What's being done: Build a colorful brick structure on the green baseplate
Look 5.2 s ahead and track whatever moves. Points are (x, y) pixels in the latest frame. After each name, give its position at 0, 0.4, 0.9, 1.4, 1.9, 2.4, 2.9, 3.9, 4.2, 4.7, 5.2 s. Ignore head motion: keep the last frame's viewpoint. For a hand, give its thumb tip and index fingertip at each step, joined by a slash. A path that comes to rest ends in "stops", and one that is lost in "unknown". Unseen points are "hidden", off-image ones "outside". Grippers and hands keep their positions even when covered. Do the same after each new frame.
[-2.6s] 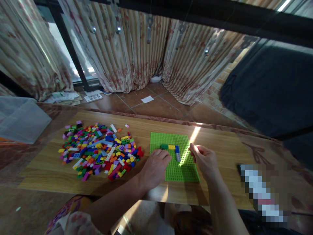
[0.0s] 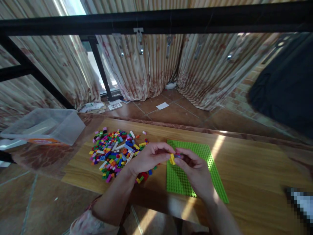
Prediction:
yellow brick: (172, 159) (165, 151) (166, 152) (158, 146) (160, 150) (152, 147) (153, 145) (154, 140) (162, 143) (178, 161) (180, 162)
light blue brick with small attached pieces: (178, 157) (172, 151) (172, 149) (169, 149) (168, 149) (164, 155) (159, 153) hidden hidden hidden hidden
left hand: (174, 157)/(176, 155) (172, 156)/(173, 148) (169, 156)/(172, 153) (163, 149)/(166, 150) (171, 154)/(169, 155) (164, 151)/(161, 152) (162, 147)/(163, 153) (158, 141)/(158, 140) (166, 146)/(166, 143) (180, 160)/(182, 160) (174, 161)/(178, 157)
right hand: (175, 159)/(175, 151) (174, 156)/(178, 143) (173, 152)/(174, 143) (171, 152)/(173, 144) (168, 153)/(170, 146) (164, 157)/(163, 150) (157, 159)/(160, 148) (155, 166)/(152, 152) (167, 160)/(164, 154) (179, 166)/(177, 157) (182, 166)/(181, 157)

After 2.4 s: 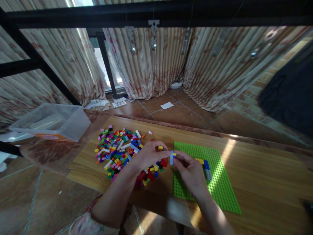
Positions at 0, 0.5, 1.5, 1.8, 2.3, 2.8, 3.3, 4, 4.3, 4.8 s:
yellow brick: (160, 148) (161, 146) (162, 141) (171, 144) (188, 165) (188, 165) (188, 165) (187, 164) (186, 163) (183, 155)
left hand: (173, 153)/(169, 153) (171, 149)/(171, 155) (167, 143)/(166, 141) (175, 148)/(175, 144) (190, 164)/(191, 164) (182, 164)/(186, 160) (182, 165)/(186, 159) (186, 169)/(186, 147) (184, 167)/(186, 147) (181, 159)/(185, 143)
right hand: (172, 159)/(171, 152) (165, 161)/(168, 150) (162, 168)/(160, 153) (176, 163)/(172, 156) (188, 169)/(186, 160) (190, 169)/(189, 160) (212, 164)/(210, 158) (219, 164)/(214, 160) (217, 165)/(212, 161) (214, 165)/(210, 162)

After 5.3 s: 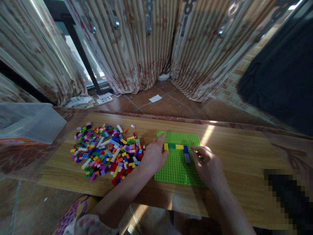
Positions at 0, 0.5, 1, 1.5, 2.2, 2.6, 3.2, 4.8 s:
left hand: (165, 151)/(166, 134) (165, 151)/(166, 134) (163, 151)/(165, 133) (164, 151)/(165, 131) (161, 150)/(166, 139) (159, 156)/(168, 148) (164, 155)/(167, 150) unknown
right hand: (192, 151)/(190, 150) (192, 151)/(189, 148) (168, 154)/(167, 146) (169, 152)/(167, 147) (184, 148)/(182, 139) (198, 146)/(194, 142) (196, 146)/(190, 141) (212, 150)/(205, 145)

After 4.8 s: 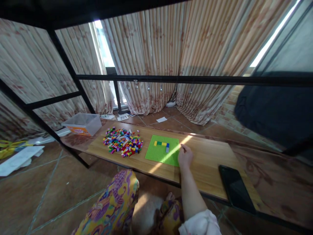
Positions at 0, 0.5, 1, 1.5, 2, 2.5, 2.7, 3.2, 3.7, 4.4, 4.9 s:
narrow white brick: hidden hidden hidden hidden (124, 139) (132, 141) (134, 142) (135, 142) (138, 140) (139, 143) (137, 145)
right hand: (181, 146)/(180, 145) (180, 146)/(180, 144) (179, 148)/(180, 147) (176, 148)/(180, 148) (156, 148)/(159, 148) (134, 143)/(134, 142) (137, 143)/(137, 143) (136, 143)/(136, 144) (138, 141)/(138, 141) (148, 143)/(147, 141) (160, 142)/(158, 142)

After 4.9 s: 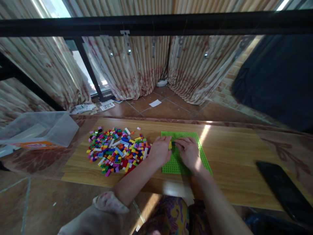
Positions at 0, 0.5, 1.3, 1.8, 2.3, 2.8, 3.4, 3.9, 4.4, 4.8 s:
yellow brick: (170, 145) (169, 144) (169, 142) (174, 147) (175, 148) (175, 149) (176, 151) hidden hidden hidden
left hand: (170, 150)/(171, 139) (170, 148)/(172, 139) (170, 145)/(172, 136) (173, 151)/(177, 140) (174, 151)/(177, 141) (174, 154)/(176, 138) (172, 158)/(175, 148) (173, 160)/(174, 150) (178, 161)/(175, 161) (174, 158)/(174, 153)
right hand: (176, 143)/(173, 142) (175, 143)/(173, 143) (176, 143)/(174, 142) (189, 140)/(185, 138) (189, 140)/(185, 138) (188, 140)/(185, 138) (192, 143)/(188, 140) (193, 147)/(189, 142) (191, 147)/(187, 143) (195, 146)/(190, 141)

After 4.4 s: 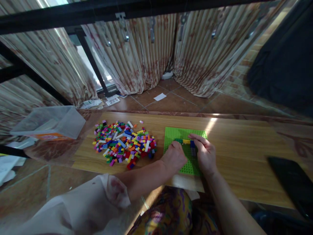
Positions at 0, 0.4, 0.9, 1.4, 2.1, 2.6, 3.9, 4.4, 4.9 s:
yellow brick: hidden hidden (187, 159) (189, 158) (196, 158) (197, 158) (195, 155) (196, 156) (198, 157)
left hand: (180, 154)/(177, 153) (176, 150)/(177, 145) (170, 161)/(174, 149) (171, 163)/(175, 154) (194, 162)/(195, 156) (197, 161)/(197, 159) (198, 164)/(196, 156) (200, 175)/(201, 162) (193, 179)/(200, 163)
right hand: (194, 140)/(190, 136) (198, 139)/(194, 134) (204, 151)/(201, 145) (192, 161)/(190, 157) (206, 161)/(204, 156) (210, 157)/(207, 156) (208, 152)/(206, 160) (218, 155)/(208, 158) (220, 159)/(213, 159)

